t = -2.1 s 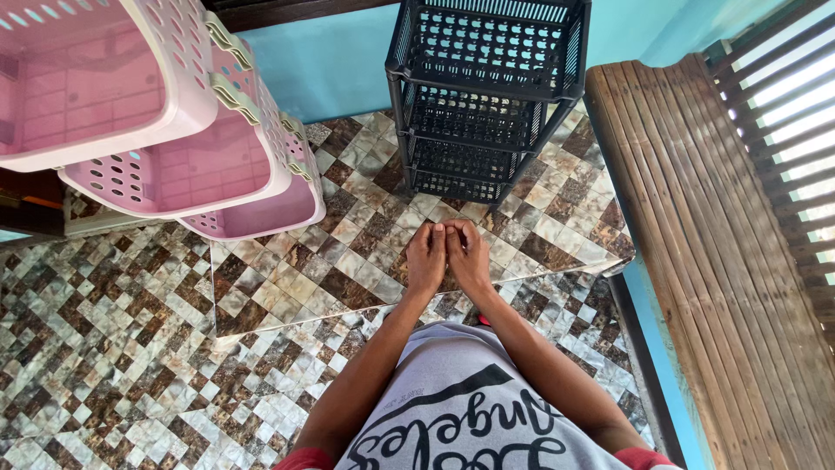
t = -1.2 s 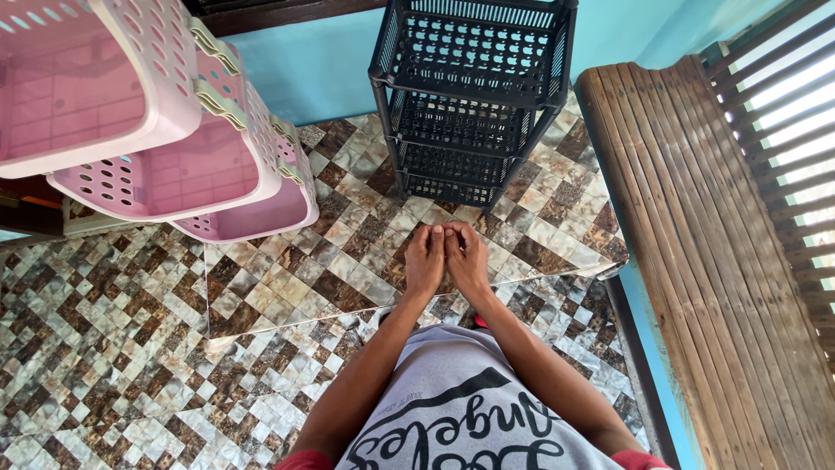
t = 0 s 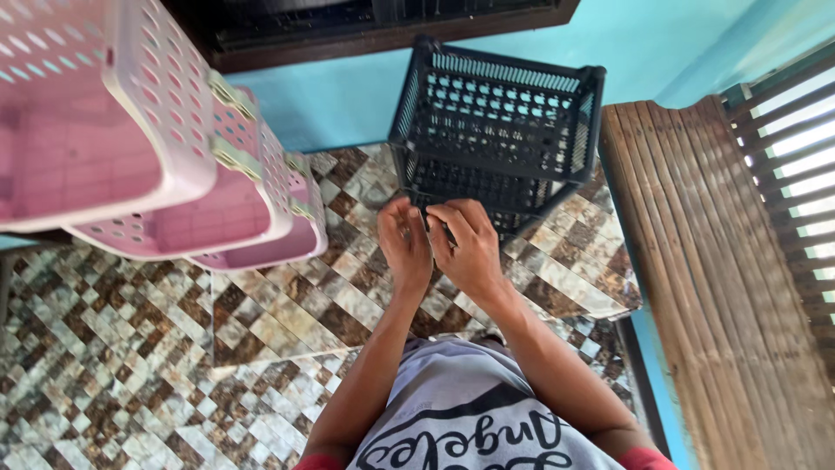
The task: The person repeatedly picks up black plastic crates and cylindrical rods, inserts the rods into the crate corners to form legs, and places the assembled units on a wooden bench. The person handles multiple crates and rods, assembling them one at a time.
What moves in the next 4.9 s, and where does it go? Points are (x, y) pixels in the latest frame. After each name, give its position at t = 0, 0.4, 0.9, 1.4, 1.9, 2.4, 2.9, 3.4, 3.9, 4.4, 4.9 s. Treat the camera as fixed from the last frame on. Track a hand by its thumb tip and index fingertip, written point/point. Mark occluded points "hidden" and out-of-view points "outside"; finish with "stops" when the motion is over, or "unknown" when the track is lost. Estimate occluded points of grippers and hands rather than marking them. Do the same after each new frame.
black perforated plastic crate: (496, 117) (501, 115) (505, 127) (502, 130) (516, 133) (517, 129) (520, 126) (530, 112) (533, 153) (535, 159) (552, 146)
left hand: (414, 210)/(409, 201) (409, 159)/(405, 146) (423, 188)/(415, 170) (403, 195)/(410, 175) (418, 104)/(420, 79) (429, 106)/(421, 85) (422, 102)/(426, 86) (474, 187)/(481, 174) (632, 205)/(609, 185) (613, 197)/(605, 189) (652, 221)/(644, 212)
right hand: (432, 219)/(432, 209) (411, 150)/(415, 128) (424, 185)/(413, 150) (427, 195)/(409, 161) (408, 107)/(430, 60) (412, 110)/(429, 63) (414, 95)/(435, 46) (602, 125)/(606, 112) (612, 212)/(624, 200) (608, 219)/(618, 210) (679, 216)/(636, 199)

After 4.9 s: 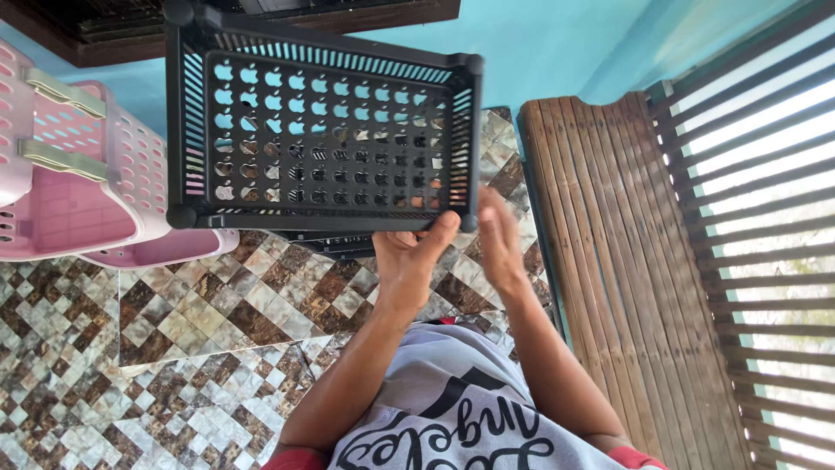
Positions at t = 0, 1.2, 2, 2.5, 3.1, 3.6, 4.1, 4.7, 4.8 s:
black perforated plastic crate: (326, 133) (631, 330) (639, 388) (590, 378) (576, 399) (575, 392) outside stops
black plastic rod: hidden hidden hidden (563, 453) (555, 447) (548, 437) (545, 389) (542, 336) (543, 337)
left hand: (452, 219)/(447, 209) (585, 352)/(589, 340) (577, 400)/(585, 389) (549, 392)/(547, 386) (511, 346)/(512, 336) (512, 343)/(515, 334) (532, 364)/(531, 357) (535, 340)/(534, 339) (536, 342)/(534, 338)
right hand: (482, 212)/(459, 189) (673, 393)/(677, 381) (608, 423)/(610, 413) (580, 431)/(578, 432) (559, 436)/(560, 440) (550, 427)/(551, 433) (551, 407)/(560, 404) (546, 351)/(555, 338) (548, 349)/(557, 340)

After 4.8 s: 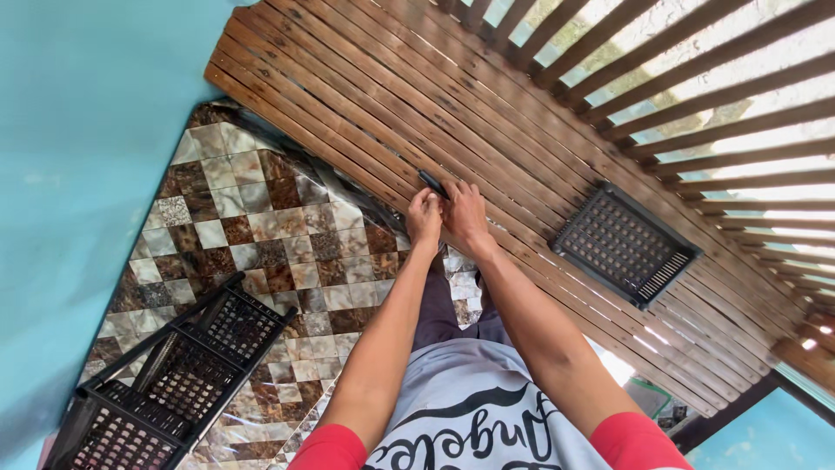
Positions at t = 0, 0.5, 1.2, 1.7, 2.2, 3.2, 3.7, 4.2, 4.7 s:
black plastic rod: (434, 185) (444, 175) (481, 126) stops
black plastic rod: outside outside outside outside outside outside outside (356, 245) (446, 113)
left hand: (434, 193)/(433, 188) (442, 201)/(442, 195) (364, 292)/(362, 269) (183, 388)/(137, 388) (183, 365)/(159, 364) (166, 390)/(134, 393) (202, 422)/(162, 407) (399, 258)/(392, 231) (461, 146)/(462, 137)
right hand: (441, 199)/(444, 181) (452, 201)/(456, 178) (361, 280)/(344, 269) (143, 411)/(123, 378) (114, 406)/(101, 393) (80, 441)/(47, 451) (155, 421)/(144, 402) (383, 249)/(387, 225) (470, 136)/(472, 122)

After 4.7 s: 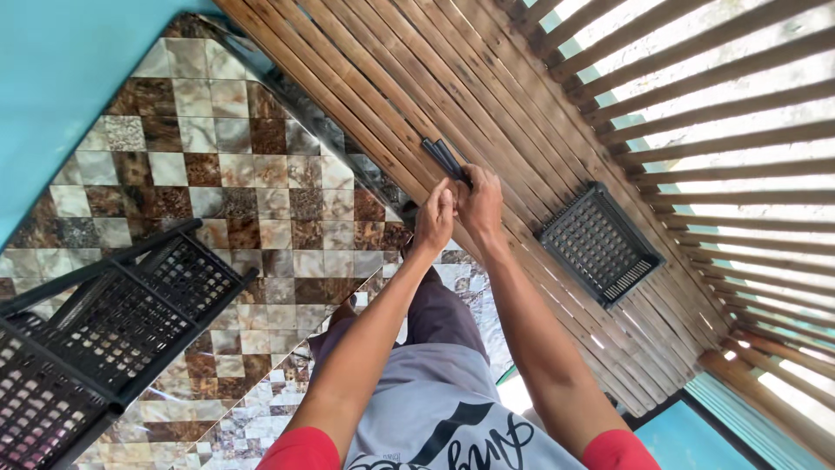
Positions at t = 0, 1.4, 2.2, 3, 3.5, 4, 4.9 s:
black plastic rod: (440, 159) (448, 183) stops
black plastic rod: outside outside outside outside outside (262, 378) (433, 169)
left hand: (447, 192)/(447, 181) outside outside outside outside (308, 398)/(279, 365) (448, 192)/(448, 181)
right hand: (459, 184)/(463, 170) outside outside outside outside (276, 412)/(281, 385) (454, 182)/(460, 171)

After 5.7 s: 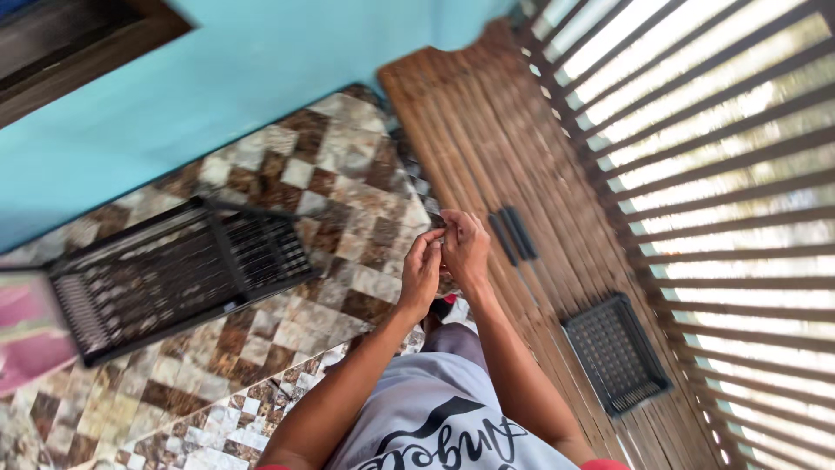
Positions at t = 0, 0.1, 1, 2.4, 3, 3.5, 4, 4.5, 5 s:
black plastic rod: outside outside outside (75, 276) (444, 247) (534, 230) (519, 218) (535, 211) (521, 209)
left hand: (436, 244)/(444, 235) (397, 255)/(406, 240) outside (28, 320)/(3, 294) (445, 268)/(443, 247) (531, 247)/(531, 242) (530, 233)/(524, 230) (531, 243)/(531, 242) (432, 279)/(430, 276)
right hand: (452, 222)/(447, 215) (411, 226)/(402, 218) outside (59, 316)/(18, 288) (441, 282)/(448, 247) (537, 246)/(545, 231) (536, 229)/(539, 218) (548, 223)/(549, 213) (417, 246)/(412, 235)

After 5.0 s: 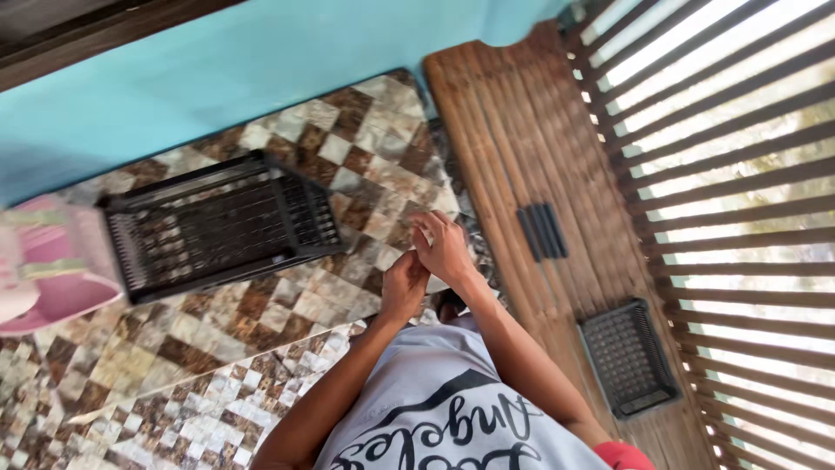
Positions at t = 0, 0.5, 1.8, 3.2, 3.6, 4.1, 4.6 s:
left hand: (427, 262)/(425, 259) (309, 241)/(299, 229) (270, 252)/(259, 240) (107, 270)/(83, 260) (62, 220)/(46, 197) (83, 180)/(65, 159) (71, 177)/(57, 155)
right hand: (415, 226)/(412, 213) (277, 241)/(276, 196) (254, 246)/(238, 221) (74, 278)/(68, 267) (35, 203)/(22, 189) (76, 169)/(62, 155) (66, 165)/(61, 157)

